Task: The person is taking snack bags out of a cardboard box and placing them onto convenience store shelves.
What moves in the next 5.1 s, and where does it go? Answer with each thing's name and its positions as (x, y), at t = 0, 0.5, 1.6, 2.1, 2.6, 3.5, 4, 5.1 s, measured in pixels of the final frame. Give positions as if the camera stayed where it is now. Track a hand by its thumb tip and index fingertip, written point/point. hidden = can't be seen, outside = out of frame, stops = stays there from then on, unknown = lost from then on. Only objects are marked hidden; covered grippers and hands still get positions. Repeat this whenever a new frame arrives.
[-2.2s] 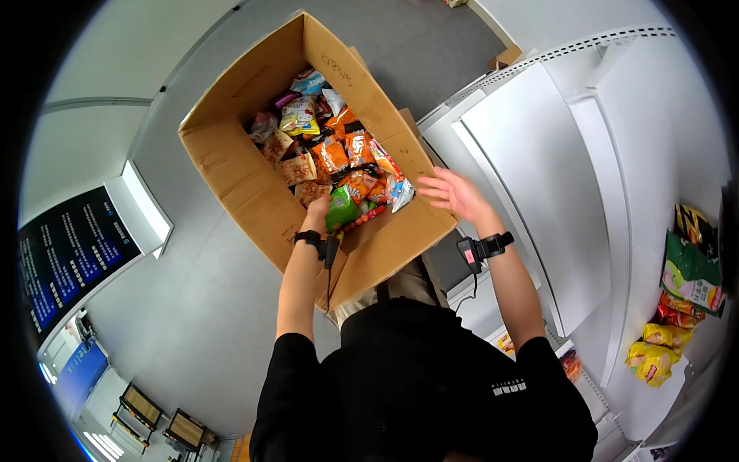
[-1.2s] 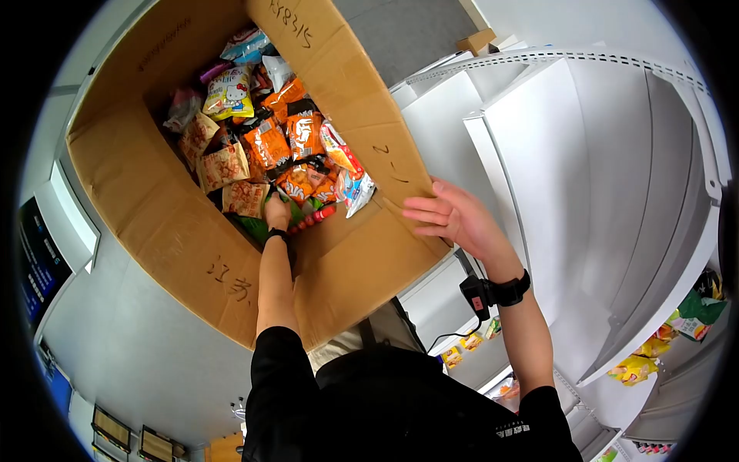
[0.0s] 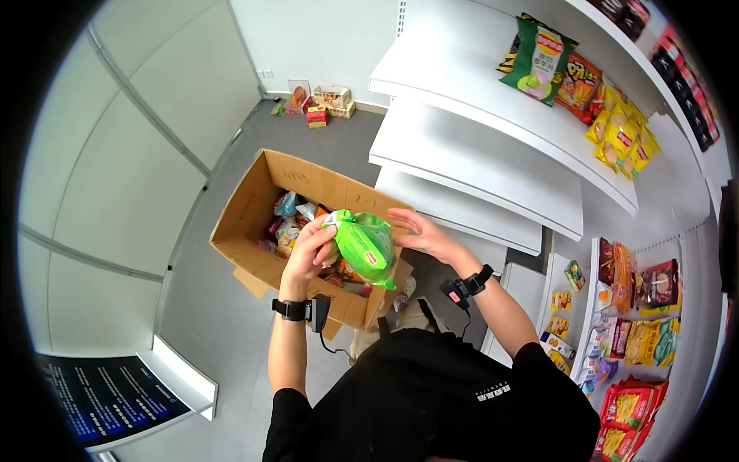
light green Lay's chip bag: (365, 247) (499, 243) (594, 158) (560, 86) (539, 82) stops
left hand: (332, 227)/(345, 220) (510, 197)/(519, 191) (603, 108)/(592, 123) (564, 39)/(553, 50) (542, 23)/(534, 23) (636, 104)/(633, 102) (619, 99)/(617, 118) (294, 261)/(299, 266)
right hand: (398, 239)/(389, 212) (516, 243)/(492, 217) (606, 185)/(595, 175) (571, 110)/(568, 116) (553, 105)/(559, 110) (575, 182)/(561, 173) (574, 228)/(555, 216) (391, 219)/(386, 225)

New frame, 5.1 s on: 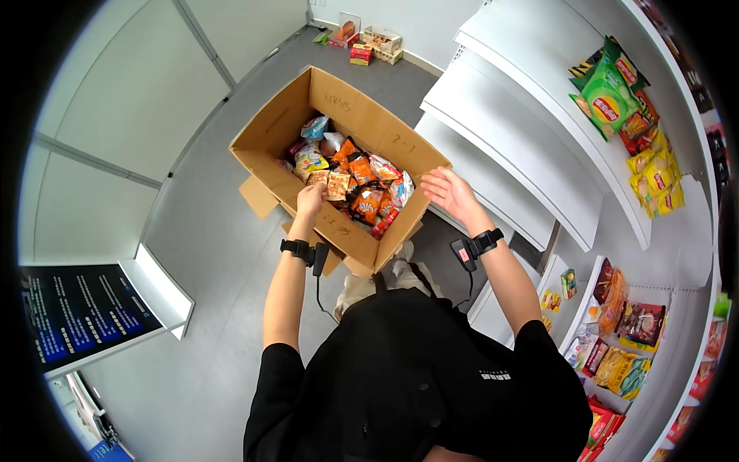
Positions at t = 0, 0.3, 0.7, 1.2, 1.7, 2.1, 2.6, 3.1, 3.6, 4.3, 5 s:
blue and white Oishi snack bag: (402, 188) (402, 188) (402, 188) (402, 188) (400, 193) (391, 182) (393, 141) (501, 168) (586, 220) (607, 231) (579, 52)
left hand: (323, 184)/(327, 191) (316, 184)/(320, 189) (351, 175)/(353, 184) (398, 199)/(395, 206) (406, 205)/(403, 210) (384, 183)/(389, 189) (397, 166)/(407, 166) (510, 204)/(513, 206) (597, 216)/(595, 173) (612, 241)/(609, 213) (584, 53)/(572, 40)
right hand: (442, 167)/(432, 172) (440, 146)/(434, 152) (424, 122)/(420, 133) (418, 125)/(411, 140) (418, 126)/(414, 135) (417, 131)/(420, 139) (403, 182)/(420, 142) (492, 197)/(517, 177) (596, 240)/(597, 227) (616, 250)/(618, 232) (614, 162)/(609, 146)

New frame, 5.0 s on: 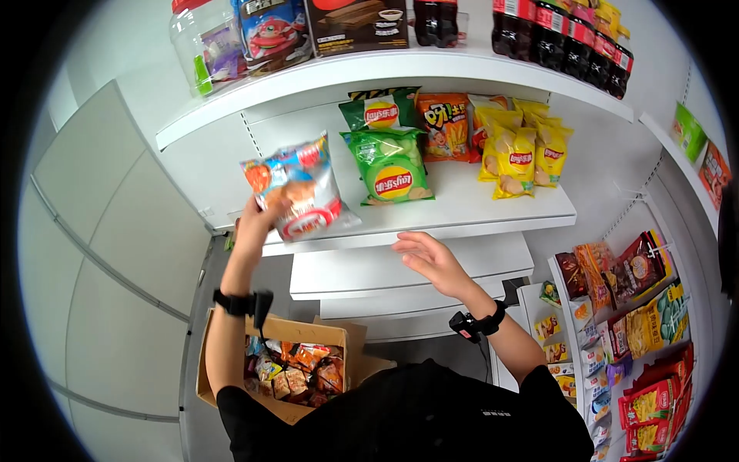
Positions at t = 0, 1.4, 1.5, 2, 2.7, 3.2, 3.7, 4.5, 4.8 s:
blue and white Oishi snack bag: (299, 189) (325, 143) stops
left hand: (287, 201)/(282, 190) (306, 148)/(283, 146) (295, 158)/(272, 155) (245, 356)/(247, 357) (268, 427)/(273, 425) (260, 404)/(268, 409) (253, 389)/(260, 395) (310, 344)/(314, 353) (315, 349)/(318, 352)
right hand: (406, 258)/(399, 238) (418, 258)/(411, 249) (416, 268)/(410, 261) (393, 346)/(385, 349) (324, 380)/(325, 384) (291, 330)/(297, 332) (274, 293)/(280, 298) (299, 282)/(305, 292) (297, 282)/(305, 291)

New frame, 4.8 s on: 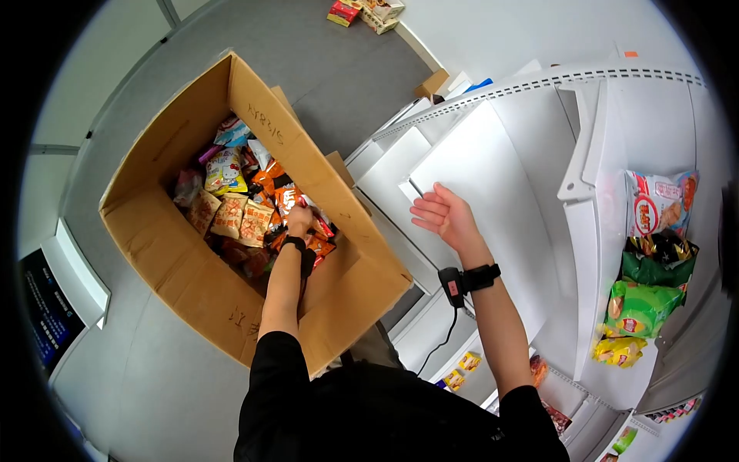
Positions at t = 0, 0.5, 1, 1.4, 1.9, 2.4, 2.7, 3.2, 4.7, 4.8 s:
white, red and yellow potato snack bag: (316, 219) (303, 271) (352, 400) (456, 455) (562, 424) (575, 409) (583, 422) (679, 295) (653, 242) (653, 242)
left hand: (311, 207)/(309, 209) (272, 266)/(278, 263) (300, 403)/(308, 383) outside/(435, 442) (540, 441)/(553, 421) (574, 434)/(613, 423) (557, 426)/(602, 405) (674, 305)/(685, 274) (647, 299)/(637, 263) (613, 328)/(599, 299)
right hand: (439, 184)/(427, 197) (422, 220)/(409, 216) (358, 386)/(391, 367) (445, 449)/(459, 419) (538, 430)/(546, 405) (576, 411)/(584, 395) (577, 427)/(599, 411) (588, 410)/(603, 393) (552, 406)/(561, 388) (536, 405)/(542, 386)

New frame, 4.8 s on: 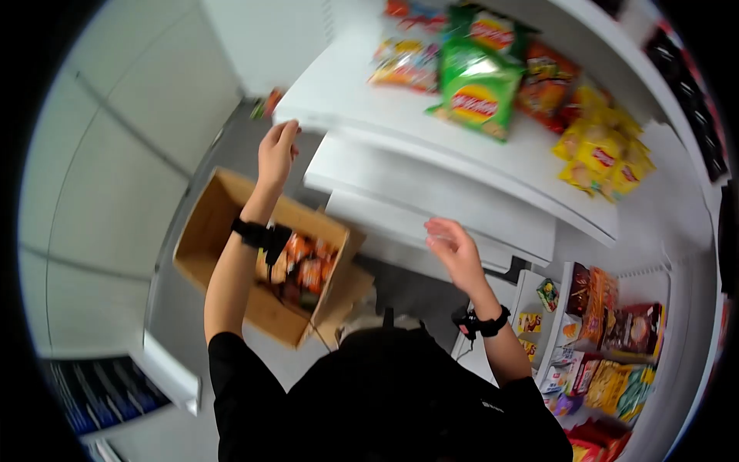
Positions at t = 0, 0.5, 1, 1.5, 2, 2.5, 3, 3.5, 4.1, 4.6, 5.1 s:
blue and white Oishi shrimp flakes bag: (247, 217) (247, 217) (247, 217) (247, 217) (247, 217) (247, 217) (250, 219) (219, 231) (228, 258) (311, 303) (415, 324)
left hand: (294, 124)/(299, 126) (238, 281)/(243, 283) (231, 303)/(237, 302) (233, 270)/(236, 276) (245, 236)/(249, 243) (256, 223)/(258, 224) (243, 224)/(245, 227) (200, 239)/(206, 243) (191, 257)/(195, 261) (269, 296)/(284, 274) (402, 349)/(415, 323)
right hand: (431, 240)/(432, 223) (344, 277)/(346, 271) (321, 265)/(330, 266) (283, 205)/(300, 204) (269, 201)/(285, 205) (265, 203)/(289, 202) (265, 203)/(292, 200) (269, 202)/(290, 201) (235, 285)/(245, 244) (336, 311)/(317, 298) (447, 326)/(432, 313)

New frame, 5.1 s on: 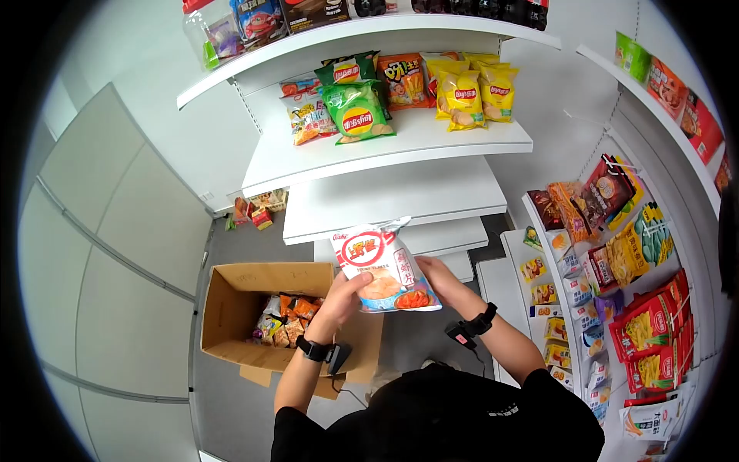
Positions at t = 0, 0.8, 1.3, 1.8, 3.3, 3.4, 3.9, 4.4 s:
blue and white Oishi shrimp flakes bag: (382, 268) (298, 162) (304, 116) (308, 120) stops
left hand: (369, 275)/(376, 262) (295, 176)/(291, 164) (300, 124)/(299, 117) (300, 130)/(291, 124) (254, 386)/(254, 385) (251, 388)/(252, 387) (217, 331)/(223, 333) (239, 303)/(244, 308)
right hand: (409, 261)/(398, 263) (365, 178)/(362, 171) (375, 173)/(371, 173) (367, 172)/(363, 174) (320, 303)/(320, 309) (314, 308)/(316, 314) (273, 275)/(292, 261) (273, 275)/(287, 262)

